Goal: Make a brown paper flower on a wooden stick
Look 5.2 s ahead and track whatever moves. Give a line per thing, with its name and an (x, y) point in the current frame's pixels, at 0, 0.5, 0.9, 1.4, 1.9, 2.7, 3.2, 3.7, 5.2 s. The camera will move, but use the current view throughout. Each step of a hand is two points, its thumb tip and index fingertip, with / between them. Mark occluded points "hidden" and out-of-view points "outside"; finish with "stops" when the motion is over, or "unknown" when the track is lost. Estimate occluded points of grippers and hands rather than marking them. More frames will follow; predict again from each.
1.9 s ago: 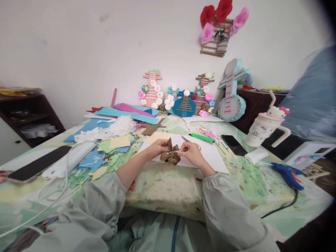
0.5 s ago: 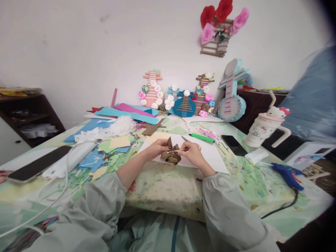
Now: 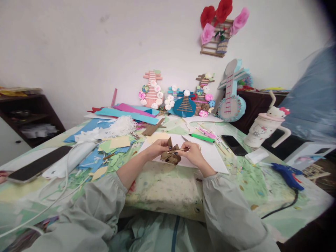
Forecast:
brown crepe paper petal strip: (171, 154) (171, 154) (170, 154) (170, 154) (171, 154) (172, 149) (177, 146) (177, 146) (173, 148)
left hand: (174, 150)/(174, 149) (174, 151)/(174, 149) (173, 151)/(174, 149) (174, 151)/(174, 149) (173, 151)/(174, 149) (168, 143)/(167, 141) (174, 149)/(178, 149) (175, 149)/(176, 149) (174, 144)/(175, 142)
right hand: (177, 151)/(183, 153) (177, 152)/(183, 152) (176, 151)/(182, 153) (177, 151)/(182, 153) (177, 151)/(183, 153) (177, 148)/(183, 151) (179, 145)/(185, 149) stops

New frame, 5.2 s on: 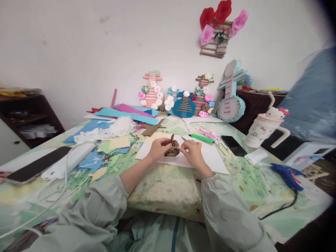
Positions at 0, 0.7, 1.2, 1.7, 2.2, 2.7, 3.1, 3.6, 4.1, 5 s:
brown crepe paper petal strip: (173, 148) (176, 161) (176, 164) (176, 163) (176, 161) (175, 164) stops
left hand: (174, 145)/(175, 142) (177, 156)/(178, 154) (180, 158)/(180, 156) (179, 154)/(176, 153) (179, 155)/(176, 153) (178, 154)/(176, 152) (177, 154)/(175, 148) (177, 152)/(176, 148) (177, 153)/(176, 148) (176, 148)/(176, 147)
right hand: (180, 146)/(182, 150) (182, 147)/(182, 148) (180, 151)/(184, 155) (181, 154)/(181, 151) (181, 155)/(183, 152) (182, 150)/(182, 148) (180, 148)/(178, 147) (180, 148)/(178, 149) (181, 148)/(175, 145) (180, 148)/(175, 146)

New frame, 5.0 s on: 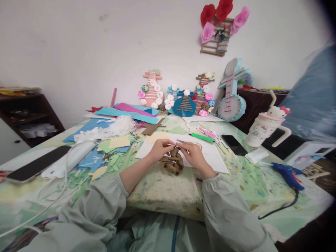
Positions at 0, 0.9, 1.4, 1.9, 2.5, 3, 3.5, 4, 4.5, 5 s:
right hand: (180, 147)/(175, 145) (179, 147)/(181, 148) (179, 148)/(180, 150) (180, 146)/(181, 148) stops

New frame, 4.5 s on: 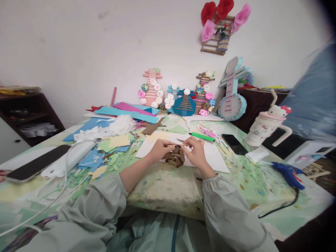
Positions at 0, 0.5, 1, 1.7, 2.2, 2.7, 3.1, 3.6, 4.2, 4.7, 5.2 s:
brown crepe paper petal strip: (175, 157) (175, 157) (175, 156) (175, 155) (176, 152) (178, 143) stops
left hand: (177, 147)/(179, 146) (177, 148)/(179, 146) (176, 147)/(178, 145) (177, 147)/(177, 145) (177, 147)/(178, 144) (176, 147)/(178, 148) (173, 146)/(175, 147) (172, 148)/(173, 149) (172, 148)/(173, 149) (171, 147)/(172, 148) (170, 149)/(171, 147)

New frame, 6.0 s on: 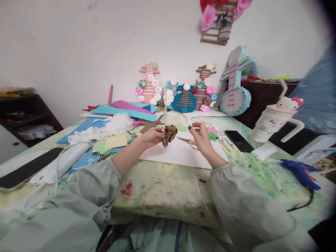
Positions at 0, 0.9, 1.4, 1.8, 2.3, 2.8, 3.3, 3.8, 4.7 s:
brown crepe paper petal strip: (169, 134) (175, 126) (175, 126) (177, 127) (184, 135) (185, 134) (185, 134) (183, 134) (182, 133)
thin wooden stick: (165, 119) (167, 113) (168, 114) (169, 114) (182, 123) (185, 122) (185, 124) stops
left hand: (169, 136)/(168, 133) (172, 126)/(175, 123) (173, 126)/(176, 123) (174, 126)/(175, 124) (183, 133)/(176, 131) (184, 132)/(181, 131) (183, 130)/(178, 130) (182, 130)/(175, 130) (183, 129)/(173, 130)
right hand: (190, 127)/(192, 126) (182, 123)/(178, 124) (179, 125)/(177, 122) (180, 125)/(178, 122) (186, 115)/(183, 120) (186, 117)/(187, 121) stops

